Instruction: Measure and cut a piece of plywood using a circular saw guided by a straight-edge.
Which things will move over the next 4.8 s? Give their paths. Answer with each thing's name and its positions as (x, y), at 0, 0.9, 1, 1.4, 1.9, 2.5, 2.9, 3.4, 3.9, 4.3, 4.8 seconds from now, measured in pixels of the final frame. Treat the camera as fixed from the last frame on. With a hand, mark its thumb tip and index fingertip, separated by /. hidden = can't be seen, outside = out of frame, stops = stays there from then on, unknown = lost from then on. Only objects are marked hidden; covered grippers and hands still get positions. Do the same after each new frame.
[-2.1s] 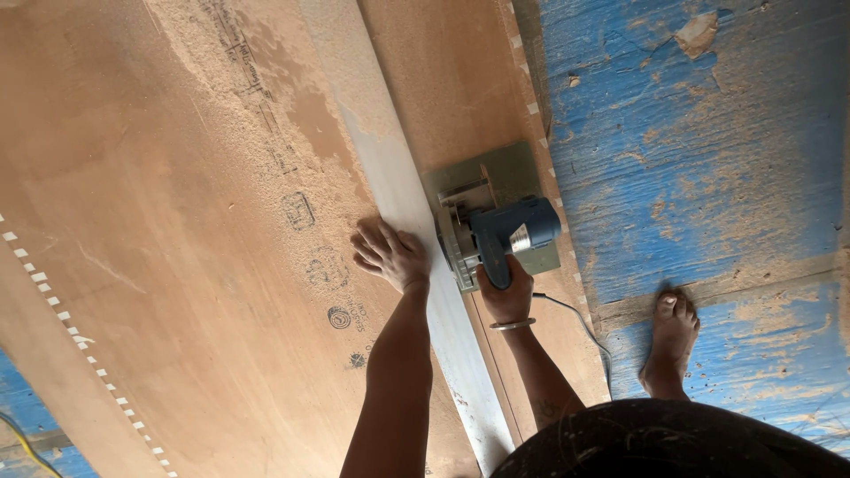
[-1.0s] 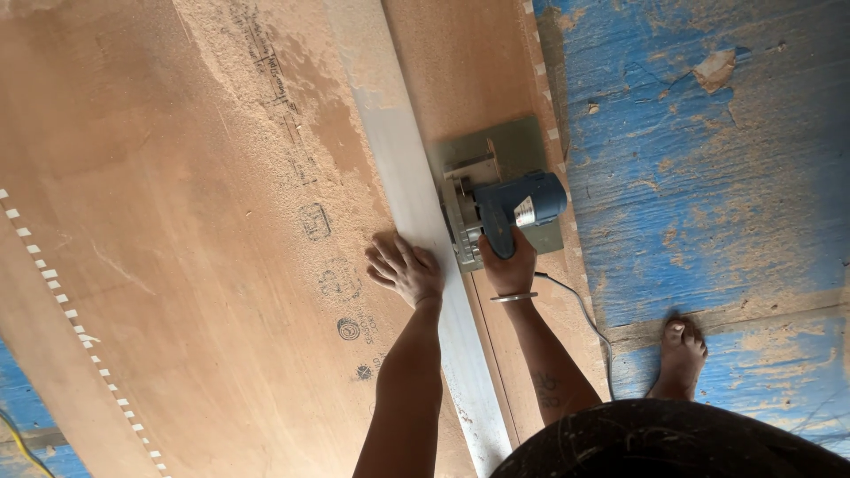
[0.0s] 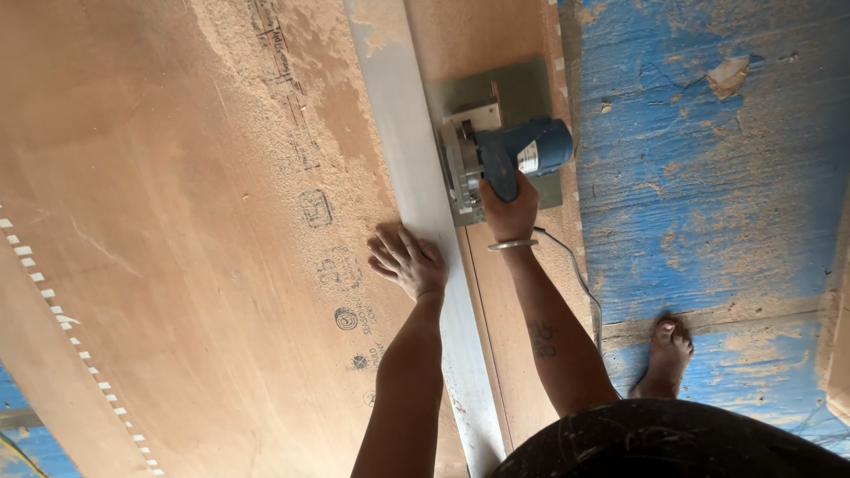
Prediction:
blue circular saw with green base plate: (502, 150) (490, 99) (491, 93) (484, 71) (479, 44) (478, 24) (472, 19) (454, 1) outside outside outside
left hand: (421, 240)/(397, 223) (423, 239)/(397, 223) (423, 240)/(398, 223) (422, 239)/(397, 221) (422, 239)/(396, 221) (424, 234)/(397, 216) (424, 235)/(395, 219) (423, 239)/(395, 222) (417, 246)/(382, 236) (421, 224)/(378, 233) (397, 122)/(356, 99)
right hand: (484, 181)/(489, 184) (474, 126)/(480, 129) (474, 121)/(479, 124) (468, 96)/(473, 101) (462, 69)/(468, 71) (462, 55)/(471, 58) (459, 47)/(466, 48) (446, 18)/(454, 29) outside/(450, 6) outside outside

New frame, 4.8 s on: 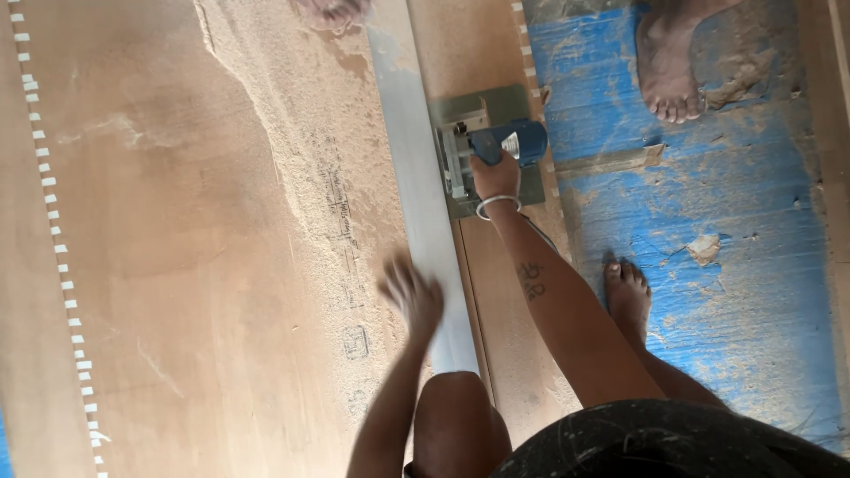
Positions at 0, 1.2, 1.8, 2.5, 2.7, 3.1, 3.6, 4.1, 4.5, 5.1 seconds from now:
blue circular saw with green base plate: (489, 147) (475, 97) (470, 73) (468, 46) (467, 35) (466, 17) outside outside outside outside
left hand: (431, 277)/(400, 259) (414, 215)/(389, 198) (414, 214)/(390, 197) (414, 213)/(390, 197) (415, 212)/(390, 196) (385, 103)/(362, 80) (358, 12)/(329, 21) (357, 24)/(330, 28) stops
right hand: (472, 157)/(479, 160) (460, 102)/(463, 107) (454, 79)/(458, 85) (452, 53)/(456, 62) (448, 48)/(456, 54) (447, 35)/(455, 44) (444, 17)/(452, 26) outside/(447, 5) outside outside

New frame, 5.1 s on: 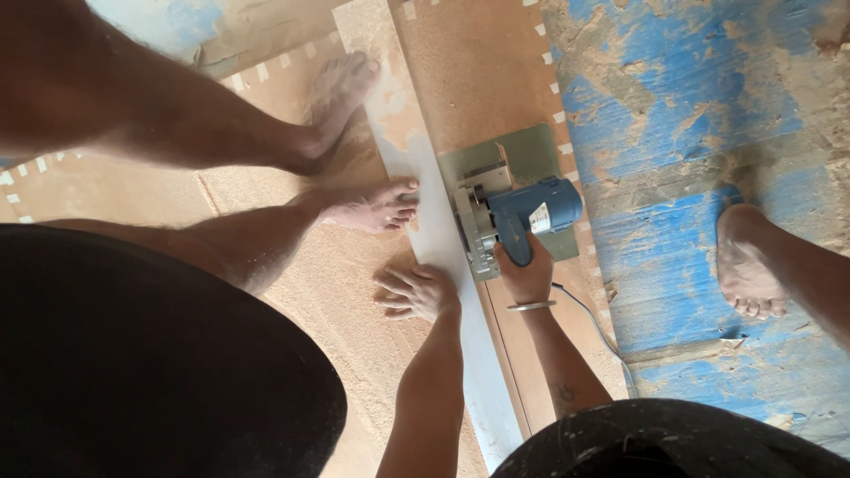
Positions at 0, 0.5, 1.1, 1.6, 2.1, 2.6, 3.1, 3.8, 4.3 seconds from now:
blue circular saw with green base plate: (513, 211) (506, 188) (500, 161) (494, 132) (486, 105) (479, 72) (473, 41) (468, 8) outside
right hand: (497, 243)/(507, 251) (492, 218)/(500, 224) (484, 188)/(494, 192) (477, 158)/(486, 163) (469, 127)/(478, 131) (461, 95)/(470, 100) (453, 62)/(461, 67) (449, 21)/(459, 27) outside

